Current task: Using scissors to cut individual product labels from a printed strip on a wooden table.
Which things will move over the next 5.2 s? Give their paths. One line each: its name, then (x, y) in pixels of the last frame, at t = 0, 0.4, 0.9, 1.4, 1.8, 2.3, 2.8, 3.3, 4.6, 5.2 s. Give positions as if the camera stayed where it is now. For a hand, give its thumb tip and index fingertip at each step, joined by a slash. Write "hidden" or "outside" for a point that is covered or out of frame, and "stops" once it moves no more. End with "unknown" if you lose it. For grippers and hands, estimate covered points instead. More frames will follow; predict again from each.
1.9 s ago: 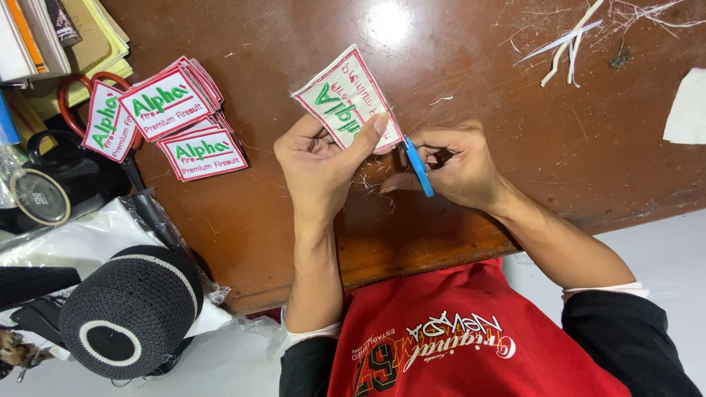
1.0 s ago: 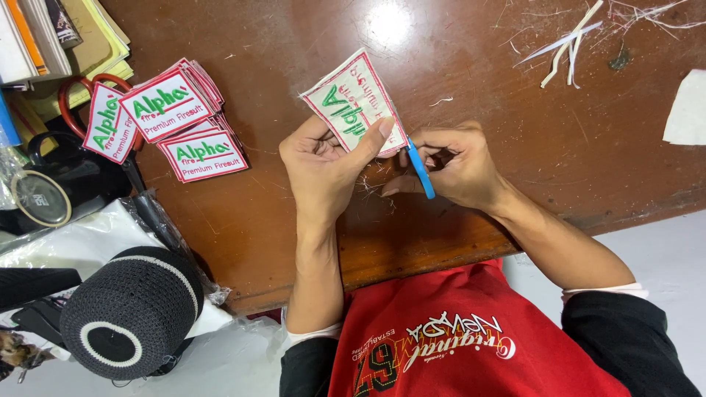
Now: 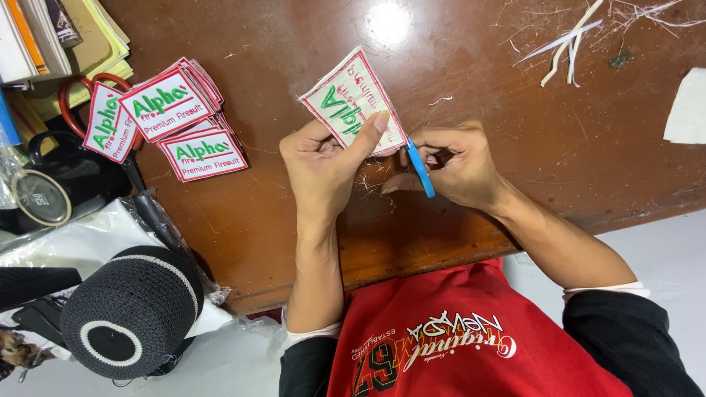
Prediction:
white Alpha label with red border: (354, 103) (357, 105) (357, 104) (360, 105) (357, 103) (357, 102) (353, 111) (356, 113) (360, 113) (364, 115)
left hand: (382, 122)/(365, 109) (386, 124)/(369, 109) (385, 124)/(368, 110) (388, 125)/(371, 108) (385, 123)/(370, 111) (390, 122)/(372, 109) (383, 118)/(368, 110) (384, 119)/(369, 113) (388, 119)/(374, 113) (391, 121)/(379, 117)

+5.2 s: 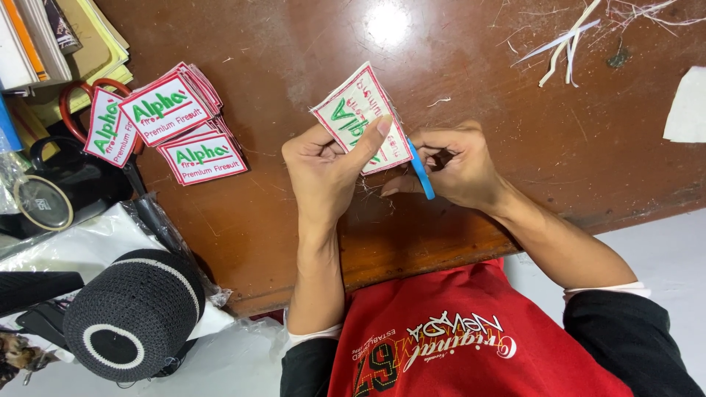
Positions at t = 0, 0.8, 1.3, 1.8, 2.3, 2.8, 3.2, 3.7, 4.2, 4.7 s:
white Alpha label with red border: (362, 118) (357, 126) (359, 128) (361, 130) (364, 130) (361, 129) (362, 136) stops

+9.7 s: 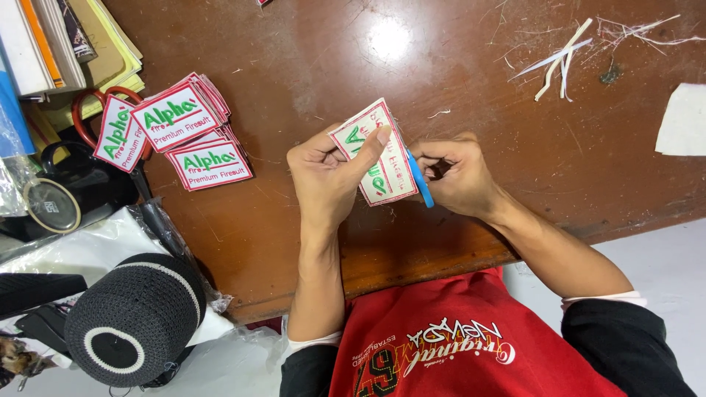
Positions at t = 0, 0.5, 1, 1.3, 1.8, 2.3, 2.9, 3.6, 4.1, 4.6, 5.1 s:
white Alpha label with red border: (374, 152) (374, 153) (376, 160) (377, 159) (385, 160) (387, 165) (389, 165) (391, 166) (392, 168) stops
left hand: (381, 133)/(372, 132) (384, 130)/(373, 120) (377, 127)/(372, 126) (378, 125)/(373, 124) (384, 129)/(380, 126) (389, 132)/(385, 129) (389, 134)/(386, 129) (388, 135)/(385, 131) (392, 137)/(388, 134) (395, 137)/(393, 134) (397, 140)/(393, 137)
right hand: (391, 180)/(412, 181) (393, 179)/(413, 179) (398, 177)/(412, 180) (402, 173)/(412, 179) (398, 170)/(415, 178) (397, 169)/(414, 177) (396, 169)/(415, 176) (401, 166)/(418, 175) (402, 164)/(417, 173) (398, 167)/(417, 174) (395, 169)/(415, 173)

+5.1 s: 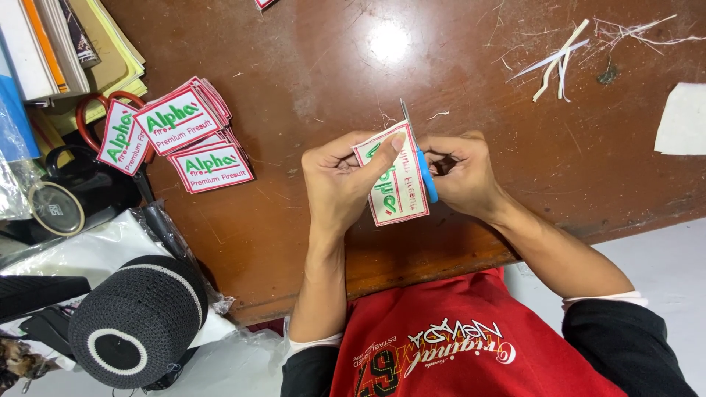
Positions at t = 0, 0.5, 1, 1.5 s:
white Alpha label with red border: (392, 173) (367, 156) (353, 153) (361, 150)
small blue-handled scissors: (420, 153) (415, 151) (406, 164) (407, 166)
left hand: (396, 141)/(392, 138) (367, 128)/(362, 121) (370, 142)/(347, 109) (369, 134)/(356, 118)
right hand: (395, 170)/(415, 173) (390, 177)/(405, 167) (380, 201)/(394, 194) (383, 205)/(393, 182)

